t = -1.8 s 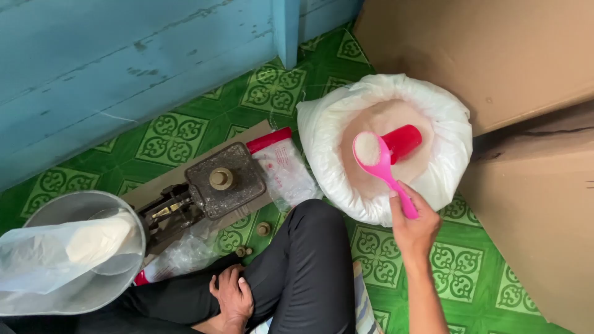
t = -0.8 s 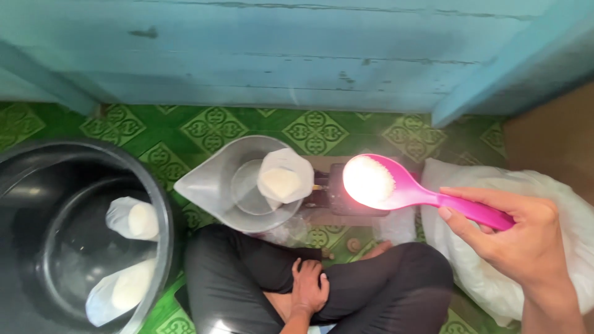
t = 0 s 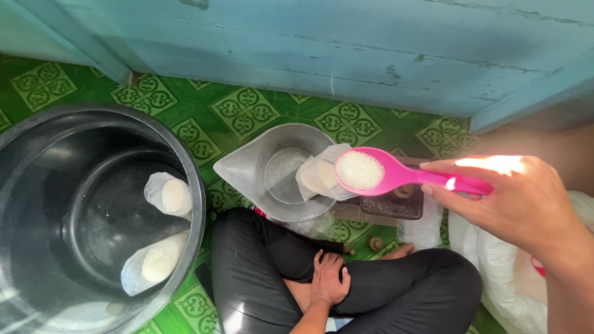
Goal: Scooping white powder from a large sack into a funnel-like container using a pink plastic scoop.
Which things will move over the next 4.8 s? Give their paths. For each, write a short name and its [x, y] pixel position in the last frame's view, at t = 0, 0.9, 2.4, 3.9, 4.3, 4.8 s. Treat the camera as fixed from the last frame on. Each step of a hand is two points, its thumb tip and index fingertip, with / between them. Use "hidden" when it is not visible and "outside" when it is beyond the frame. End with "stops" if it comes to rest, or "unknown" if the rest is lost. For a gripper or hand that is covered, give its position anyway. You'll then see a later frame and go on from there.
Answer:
pink plastic scoop: [402, 175] [378, 175] [438, 203] [555, 252] [545, 269] [550, 293]
right hand: [435, 192]/[430, 167] [406, 185]/[405, 165] [462, 240]/[478, 215] [556, 287]/[559, 264] [557, 296]/[549, 276] [555, 320]/[558, 309]

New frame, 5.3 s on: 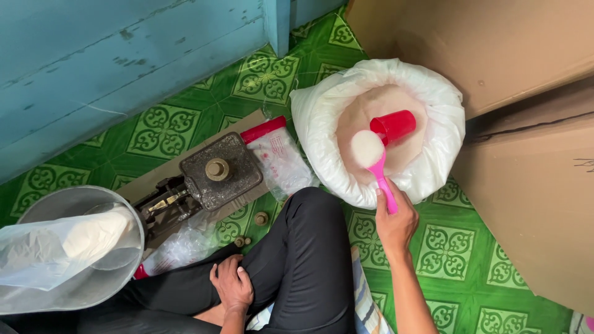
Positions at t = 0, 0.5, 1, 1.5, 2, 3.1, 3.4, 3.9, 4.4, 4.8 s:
pink plastic scoop: [377, 168] [379, 167] [377, 160] [378, 162] [379, 158] [64, 245] [21, 275] [17, 277] [15, 278] [9, 278]
left hand: [242, 270]/[243, 258] [243, 270]/[244, 258] [244, 268]/[244, 256] [245, 268]/[245, 255] [244, 268]/[244, 257] [238, 269]/[235, 263] stops
right hand: [380, 194]/[386, 177] [382, 194]/[387, 177] [390, 186]/[390, 176] [389, 186]/[390, 175] [391, 183]/[398, 167] [100, 253]/[79, 224] [45, 286]/[40, 254] [39, 286]/[34, 256] [39, 284]/[27, 260] [34, 287]/[25, 258]

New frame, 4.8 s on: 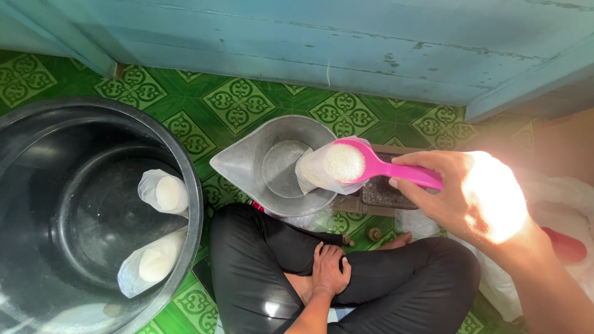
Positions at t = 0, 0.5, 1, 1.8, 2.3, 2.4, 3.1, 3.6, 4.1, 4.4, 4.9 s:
pink plastic scoop: [378, 167] [379, 167] [377, 169] [372, 162] [385, 165] [394, 167] [504, 235] [587, 295] [551, 275] [540, 265] [541, 276]
right hand: [403, 186]/[403, 163] [404, 187]/[405, 164] [403, 186]/[407, 163] [398, 183]/[395, 162] [416, 184]/[410, 168] [426, 190]/[424, 167] [522, 278]/[524, 262] [579, 330]/[589, 315] [544, 303]/[552, 292] [533, 280]/[535, 268] [542, 302]/[548, 292]

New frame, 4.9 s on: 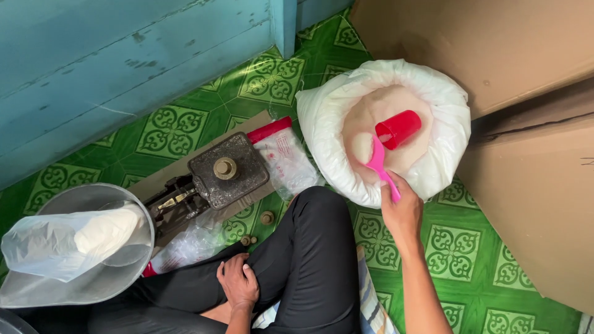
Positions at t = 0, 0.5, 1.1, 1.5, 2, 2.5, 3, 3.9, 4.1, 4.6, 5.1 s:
pink plastic scoop: [376, 163] [371, 164] [376, 164] [377, 164] [378, 165] [378, 165] [386, 158] [95, 237] [59, 254] [13, 280] [24, 275]
left hand: [247, 268]/[248, 257] [247, 268]/[248, 258] [247, 267]/[249, 257] [247, 268]/[248, 257] [247, 268]/[248, 257] [247, 268]/[249, 257] [249, 266]/[249, 256] [241, 266]/[239, 260] [239, 267]/[237, 261] stops
right hand: [385, 188]/[389, 173] [388, 187]/[384, 177] [382, 190]/[387, 176] [380, 189]/[386, 176] [380, 189]/[386, 177] [380, 190]/[387, 177] [395, 187]/[400, 171] [138, 249]/[110, 223] [91, 262]/[72, 236] [40, 295]/[32, 263] [52, 287]/[37, 258]

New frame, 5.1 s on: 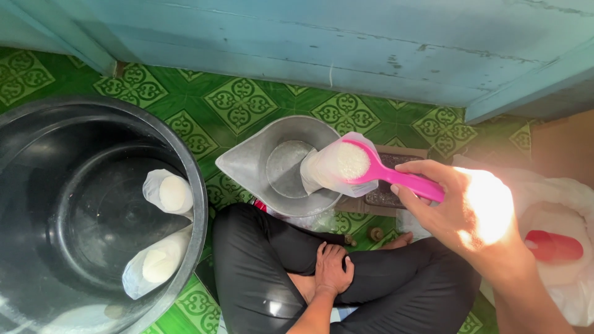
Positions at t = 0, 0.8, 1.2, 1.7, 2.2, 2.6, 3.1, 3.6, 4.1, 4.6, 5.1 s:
pink plastic scoop: [381, 171] [391, 170] [397, 169] [397, 171] [393, 169] [394, 176] [468, 204] [537, 260] [560, 297] [538, 279] [542, 277]
right hand: [405, 194]/[408, 168] [418, 193]/[421, 169] [423, 190]/[428, 171] [427, 195]/[424, 175] [427, 190]/[422, 175] [424, 195]/[421, 179] [491, 244]/[506, 219] [549, 297]/[562, 292] [564, 323]/[571, 321] [533, 297]/[536, 296] [536, 300]/[543, 293]

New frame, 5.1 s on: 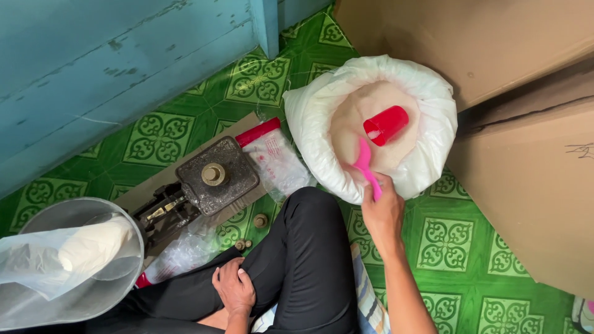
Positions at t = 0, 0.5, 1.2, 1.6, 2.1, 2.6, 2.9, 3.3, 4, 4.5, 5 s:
pink plastic scoop: [363, 163] [359, 165] [362, 163] [362, 162] [364, 161] [346, 165] [274, 185] [126, 240] [39, 283] [15, 304] outside
left hand: [242, 273]/[244, 260] [242, 273]/[243, 260] [241, 273]/[244, 261] [242, 273]/[244, 261] [241, 273]/[243, 260] [242, 270]/[242, 260] [240, 271]/[239, 262] [235, 272]/[233, 266] stops
right hand: [368, 188]/[372, 176] [373, 189]/[376, 181] [369, 189]/[376, 180] [368, 190]/[375, 179] [371, 188]/[378, 176] [366, 196]/[374, 180] [311, 213]/[310, 188] [170, 255]/[153, 232] [81, 290]/[47, 274] [63, 312]/[21, 296] [32, 318]/[1, 296]

